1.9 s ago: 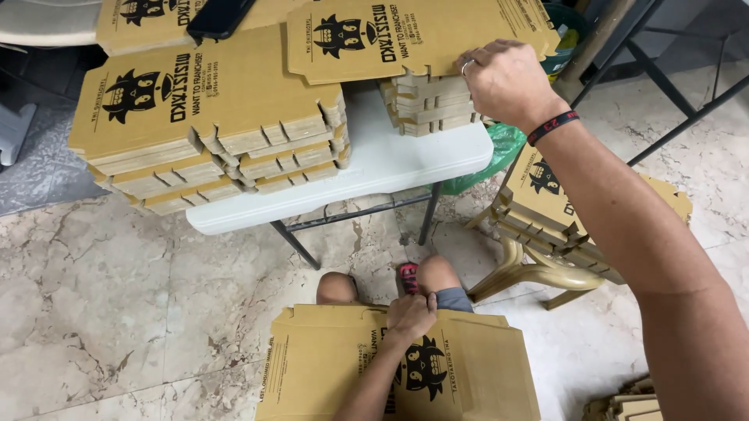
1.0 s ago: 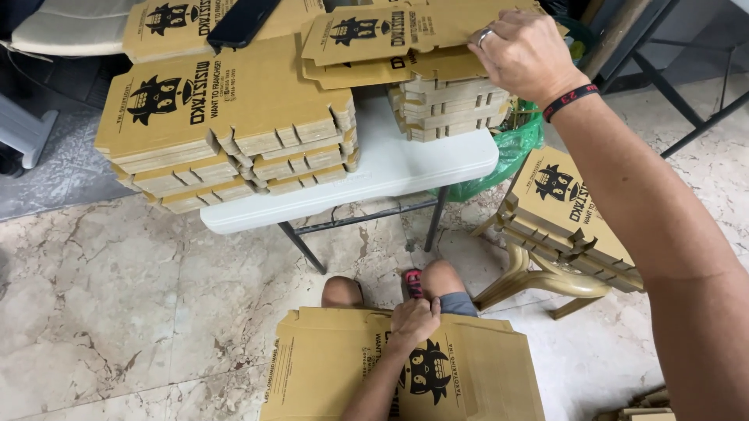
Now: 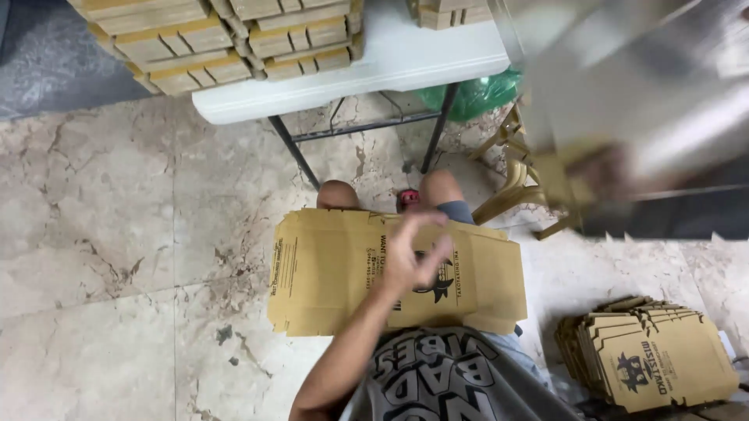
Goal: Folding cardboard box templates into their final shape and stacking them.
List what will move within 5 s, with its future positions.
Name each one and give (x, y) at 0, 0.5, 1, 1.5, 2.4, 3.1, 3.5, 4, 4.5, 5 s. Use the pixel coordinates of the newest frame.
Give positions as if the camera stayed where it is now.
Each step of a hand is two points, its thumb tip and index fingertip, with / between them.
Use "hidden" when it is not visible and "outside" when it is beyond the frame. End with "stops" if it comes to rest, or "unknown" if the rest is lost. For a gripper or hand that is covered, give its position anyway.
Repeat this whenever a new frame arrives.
stack of printed cardboard box templates: (396, 272) (396, 272) (396, 272) (403, 277) (430, 249) (422, 248) (555, 163) (628, 103) (625, 110) (619, 110)
single printed cardboard box template: (450, 85) (450, 228) (356, 255) (405, 276) hidden hidden hidden hidden hidden hidden
left hand: (453, 242)/(448, 214) (423, 269)/(416, 244) (256, 253)/(246, 245) (315, 241)/(297, 245) (340, 270)/(327, 238) (333, 262)/(317, 247) (482, 127)/(463, 117) (570, 55)/(543, 52) (562, 67)/(536, 58) (557, 77)/(534, 63)

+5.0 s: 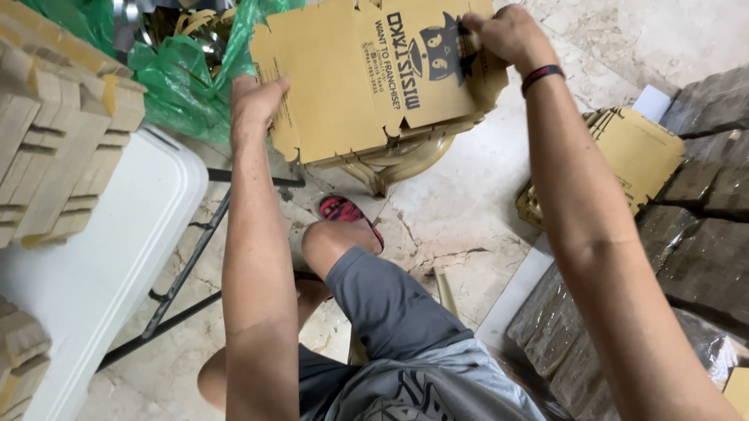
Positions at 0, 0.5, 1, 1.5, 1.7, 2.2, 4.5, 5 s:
thin bundle of printed cardboard box templates: (634, 158) (634, 158) (634, 158) (634, 158) (634, 158) (634, 158) (617, 188) (695, 160)
left hand: (288, 85)/(254, 82) (324, 166)/(257, 107) (323, 165)/(253, 110) (320, 166)/(268, 128) (316, 167)/(274, 135) (314, 226)/(255, 186) unknown
right hand: (463, 18)/(491, 32) (480, 55)/(492, 47) (480, 54)/(495, 60) (495, 39)/(494, 50) (497, 36)/(497, 49) (533, 175)/(516, 170) (617, 235)/(620, 244) outside

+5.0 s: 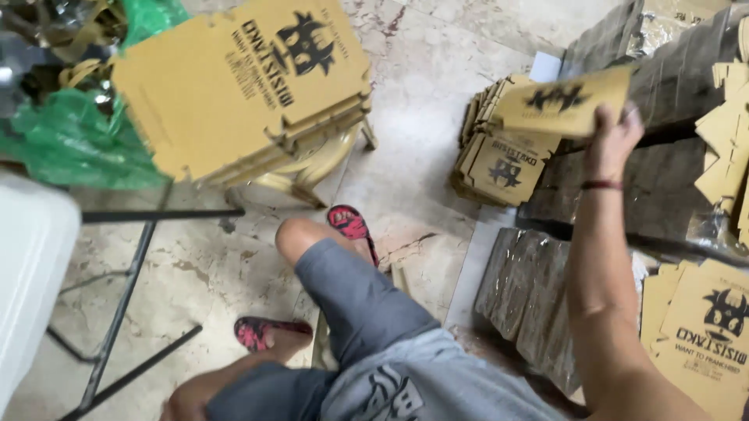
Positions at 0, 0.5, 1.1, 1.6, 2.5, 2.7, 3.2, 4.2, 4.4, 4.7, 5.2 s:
thin bundle of printed cardboard box templates: (562, 103) (424, 88) outside outside outside outside outside outside outside outside outside
right hand: (602, 107)/(606, 101) (609, 148)/(591, 118) (247, 338)/(244, 334) (263, 402)/(260, 397) (267, 194)/(230, 173) (260, 191)/(224, 168) (253, 275)/(224, 270) (236, 356)/(280, 342) (221, 324)/(204, 258) (214, 337)/(226, 308) (212, 372)/(253, 344)

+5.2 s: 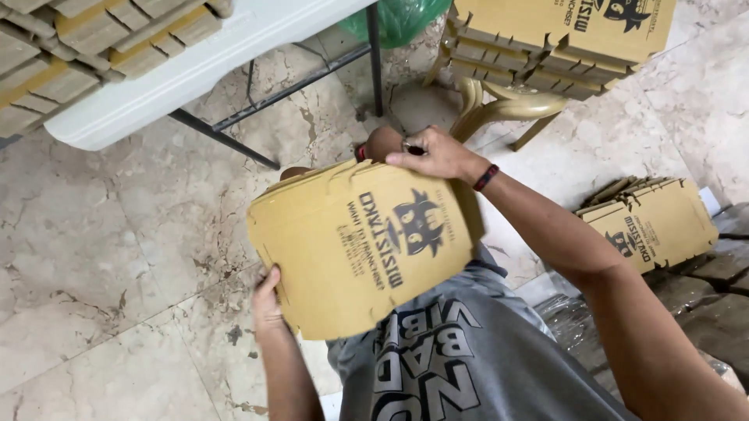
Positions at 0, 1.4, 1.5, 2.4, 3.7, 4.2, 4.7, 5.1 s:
thin bundle of printed cardboard box templates: (363, 246) (372, 267) (371, 270) (378, 278) (375, 270) (376, 270) (377, 269) (370, 268)
left hand: (278, 262)/(288, 257) (299, 218)/(300, 260) (294, 220)/(301, 260) (290, 231)/(300, 264) (293, 227)/(298, 266) stops
right hand: (385, 166)/(421, 175) (386, 241)/(378, 211) (443, 249)/(416, 228) (436, 276)/(459, 280) (428, 258)/(409, 246) (422, 267)/(410, 251) (421, 265)/(411, 253) (423, 240)/(403, 229)

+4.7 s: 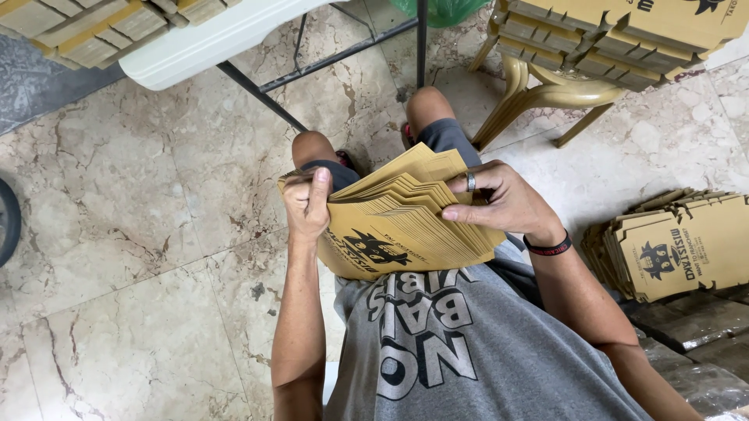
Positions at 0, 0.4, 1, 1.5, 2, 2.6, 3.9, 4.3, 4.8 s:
thin bundle of printed cardboard box templates: (396, 220) (390, 220) (385, 222) (384, 220) (378, 218) (379, 218) (405, 214) (413, 202) (418, 187)
left hand: (321, 173)/(323, 212) (324, 172)/(325, 211) (325, 169)/(324, 210) (326, 168)/(324, 209) (326, 168)/(327, 208) (328, 167)/(325, 208) (430, 124)/(417, 150) (487, 2)/outside outside
right hand: (437, 215)/(430, 202) (444, 196)/(425, 181) (438, 201)/(423, 172) (433, 194)/(415, 171) (421, 233)/(413, 175) (421, 197)/(413, 168) (469, 140)/(469, 137) (447, 174)/(441, 153) (453, 173)/(446, 150)

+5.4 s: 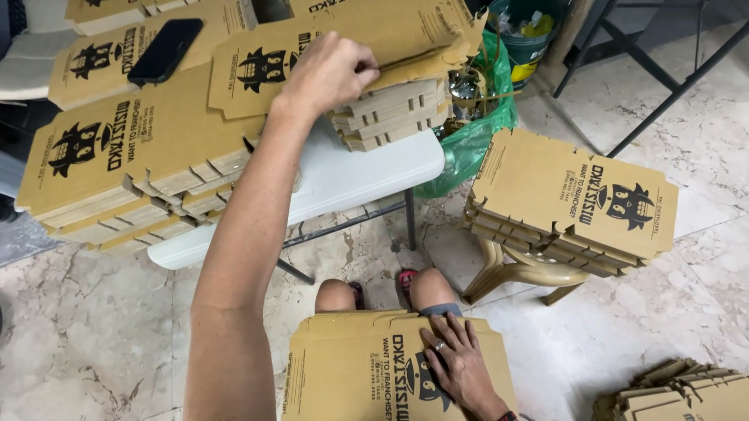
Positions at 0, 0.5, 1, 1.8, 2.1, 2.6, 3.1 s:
thin bundle of printed cardboard box templates: (396, 370) (394, 369) (395, 366) (394, 365) (393, 361) (391, 337) (392, 330)
left hand: (374, 77)/(374, 76) (374, 76)/(374, 69) (340, 63)/(397, 48) (354, 45)/(370, 28) (356, 79)/(374, 79) (369, 78)/(375, 75) (347, 64)/(390, 52)
right hand: (428, 352)/(422, 327) (427, 350)/(421, 327) (428, 351)/(421, 327) (427, 349)/(421, 325) (428, 349)/(420, 325) (429, 335)/(421, 311) (429, 334)/(424, 310)

